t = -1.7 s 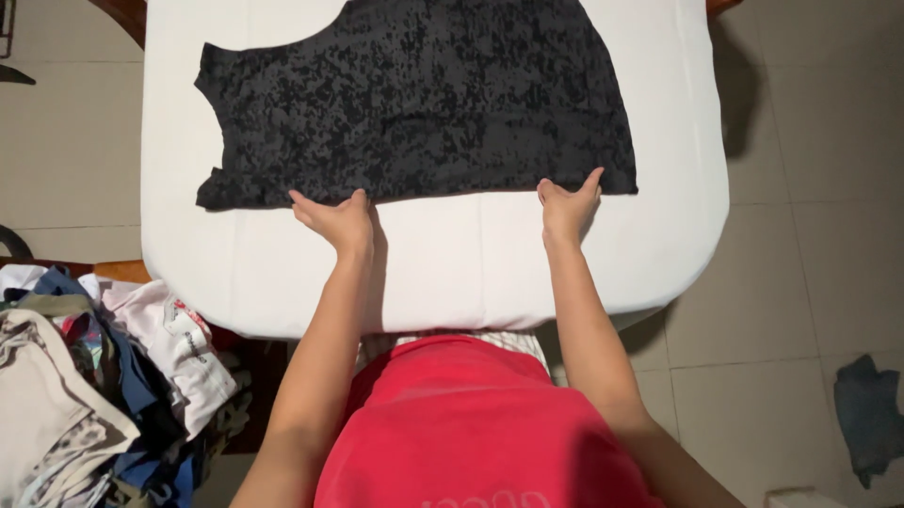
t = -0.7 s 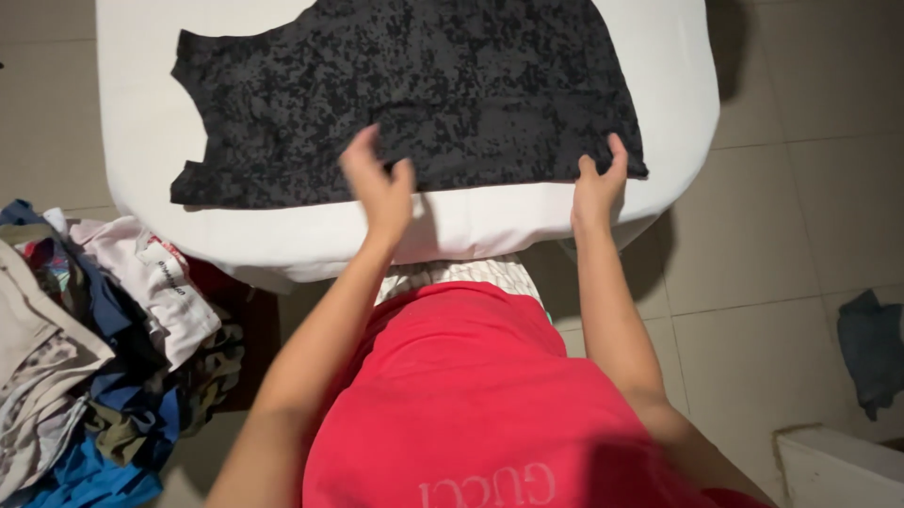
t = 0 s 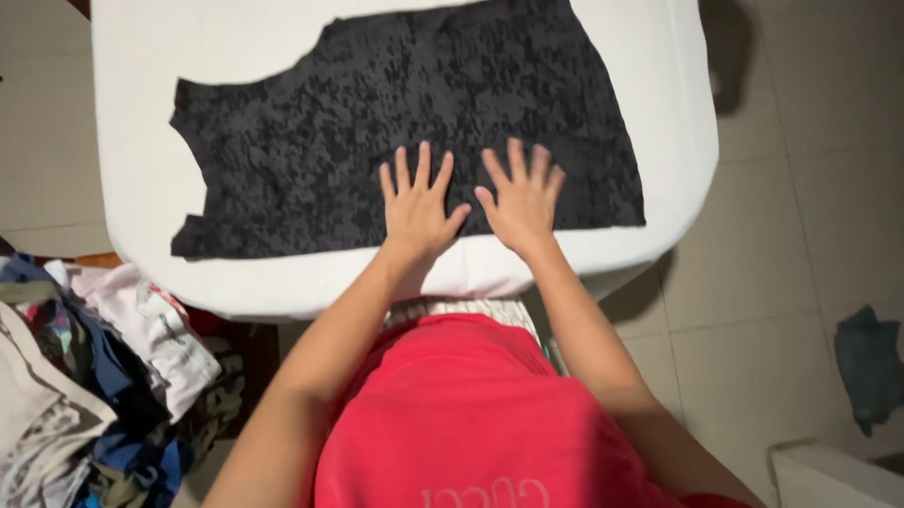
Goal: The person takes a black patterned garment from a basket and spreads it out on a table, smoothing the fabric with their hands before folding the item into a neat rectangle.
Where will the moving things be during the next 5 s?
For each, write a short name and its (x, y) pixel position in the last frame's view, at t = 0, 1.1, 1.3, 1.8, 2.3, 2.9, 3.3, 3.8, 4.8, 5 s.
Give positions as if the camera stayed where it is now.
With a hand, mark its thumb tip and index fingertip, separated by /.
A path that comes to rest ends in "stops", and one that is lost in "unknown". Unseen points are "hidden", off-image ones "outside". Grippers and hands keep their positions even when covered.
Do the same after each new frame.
black patterned sleeveless top: (417, 134) (396, 183) (394, 180) (409, 180) (416, 173) (413, 172) (413, 178) (420, 190) stops
left hand: (465, 213)/(443, 157) (342, 54)/(339, 62) (347, 55)/(337, 65) (338, 74)/(327, 76) (365, 159)/(349, 156) (359, 137)/(350, 117) (362, 175)/(344, 148) (407, 124)/(407, 119) (509, 151)/(506, 138) (532, 153)/(532, 135)
right hand: (486, 188)/(498, 148) (522, 18)/(532, 32) (531, 29)/(535, 38) (541, 45)/(548, 33) (560, 141)/(577, 119) (571, 130)/(581, 111) (581, 169)/(594, 146) (589, 102)/(593, 107) (590, 154)/(617, 133) (587, 186)/(604, 169)

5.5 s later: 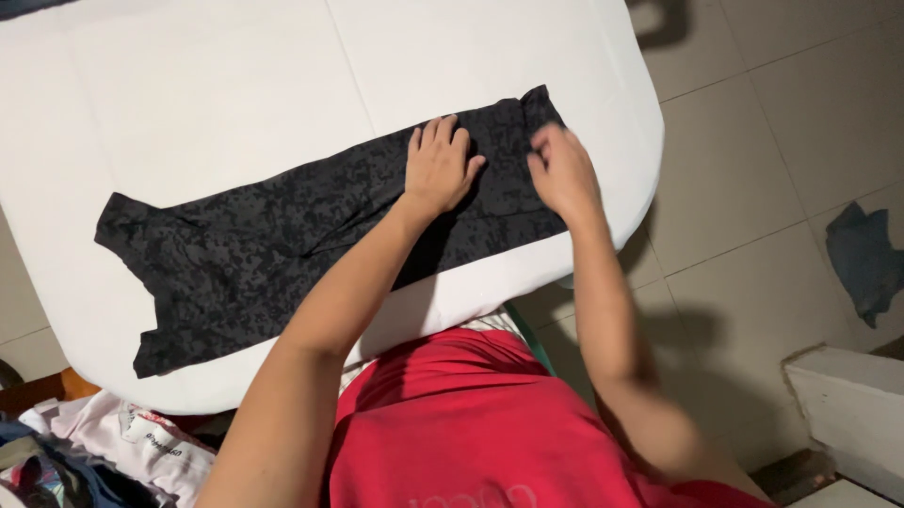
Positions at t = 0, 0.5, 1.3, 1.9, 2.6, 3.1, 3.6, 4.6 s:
black patterned sleeveless top: (360, 223) (361, 223) (353, 227) (367, 226) (340, 231) (316, 228) (334, 223) (309, 226)
left hand: (485, 160)/(467, 134) (491, 175)/(469, 126) (402, 162)/(394, 113) (118, 218)/(83, 199) (108, 249)/(113, 245) (83, 246)/(55, 235) (194, 221)/(150, 211) (103, 297)/(89, 292)
right hand: (535, 160)/(539, 147) (503, 128)/(513, 118) (438, 148)/(449, 99) (228, 250)/(210, 230) (264, 244)/(228, 225) (240, 252)/(227, 242) (268, 227)/(248, 186) (159, 325)/(122, 276)

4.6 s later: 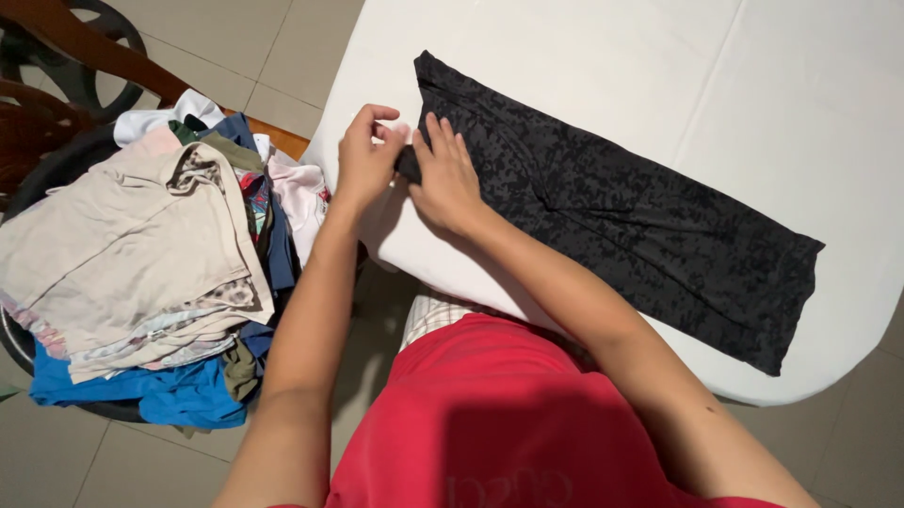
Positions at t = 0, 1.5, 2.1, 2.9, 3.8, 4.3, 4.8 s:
black patterned sleeveless top: (600, 219) (668, 243) (713, 267) (686, 259) (694, 257) (664, 218) (627, 210)
left hand: (402, 134)/(390, 119) (710, 170)/(707, 119) (788, 301)/(801, 233) (760, 301)/(763, 241) (583, 255)/(563, 256) (552, 231)/(536, 233) (516, 178)/(507, 178)
right hand: (408, 186)/(420, 127) (694, 158)/(650, 113) (833, 283)/(811, 229) (806, 283)/(797, 271) (621, 143)/(632, 147) (592, 89)/(598, 94) (563, 115)/(565, 110)

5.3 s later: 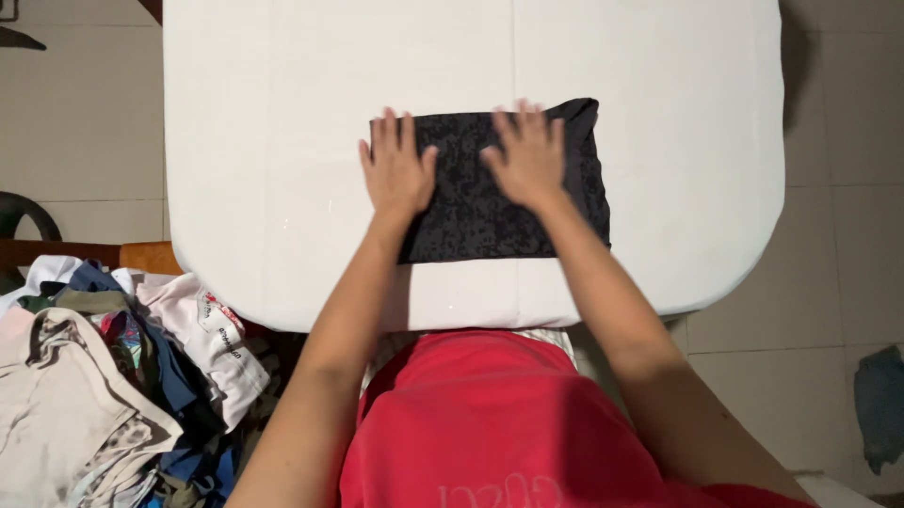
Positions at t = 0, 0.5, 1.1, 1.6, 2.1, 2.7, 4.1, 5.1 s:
black patterned sleeveless top: (487, 185) (484, 185) (490, 180) (490, 175) (489, 176) (494, 178) (491, 170) (534, 174)
left hand: (429, 150)/(404, 117) (366, 121)/(364, 113) (409, 164)/(388, 132) (428, 181)/(407, 148) (434, 195)/(394, 157) (551, 226)/(519, 168) (404, 177)/(376, 135) (535, 179)/(513, 133)
right hand: (484, 151)/(499, 108) (584, 115)/(586, 107) (417, 178)/(409, 149) (468, 172)/(466, 144) (566, 187)/(581, 158) (604, 229)/(614, 228) (441, 143)/(465, 101) (571, 175)/(559, 133)

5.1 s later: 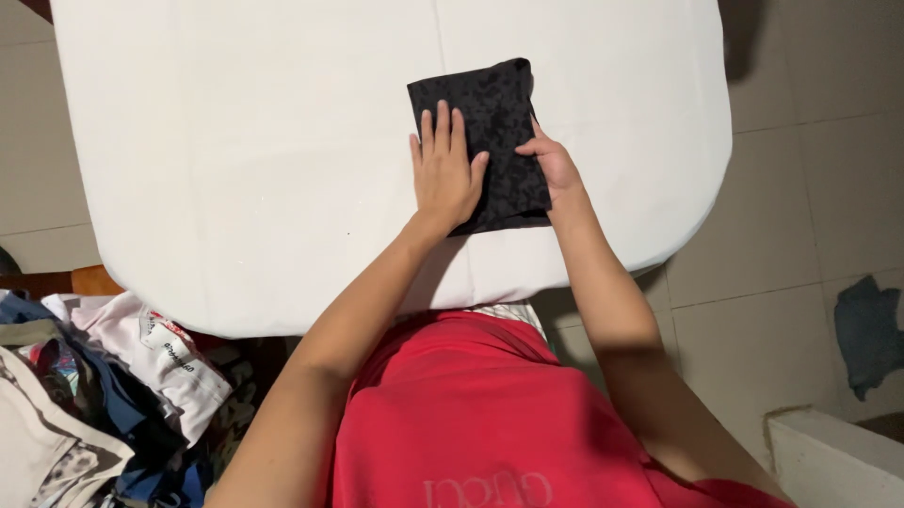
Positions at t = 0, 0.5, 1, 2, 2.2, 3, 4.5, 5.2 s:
black patterned sleeveless top: (483, 150) (490, 146) (482, 146) (488, 153) (488, 152) (476, 151) (467, 136) (465, 25)
left hand: (483, 154)/(455, 109) (509, 166)/(471, 115) (523, 213)/(529, 178) (471, 141)/(461, 99) (473, 135)/(445, 87) (464, 195)/(435, 150) (432, 137)/(440, 63) (423, 7)/outside
right hand: (522, 147)/(506, 104) (540, 155)/(547, 98) (462, 118)/(448, 101) (466, 132)/(468, 106) (495, 112)/(513, 69) (504, 176)/(527, 132) (514, 131)/(475, 118) (507, 20)/outside

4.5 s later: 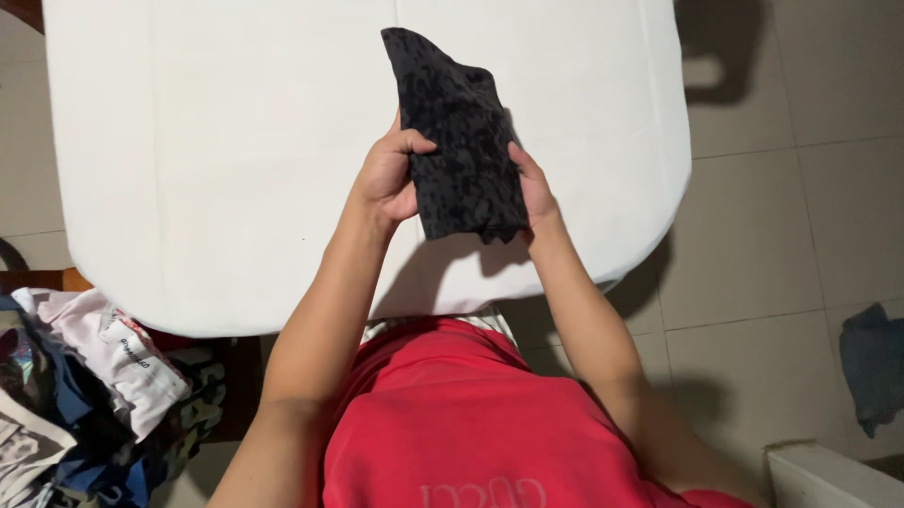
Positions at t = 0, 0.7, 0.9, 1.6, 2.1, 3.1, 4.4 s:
black patterned sleeveless top: (463, 148) (466, 44) (475, 24) outside outside outside outside
left hand: (428, 147)/(438, 79) (425, 27)/outside (440, 16)/outside outside outside outside (467, 25)/outside
right hand: (510, 144)/(472, 132) (505, 40)/(501, 14) (510, 14)/outside outside outside outside outside

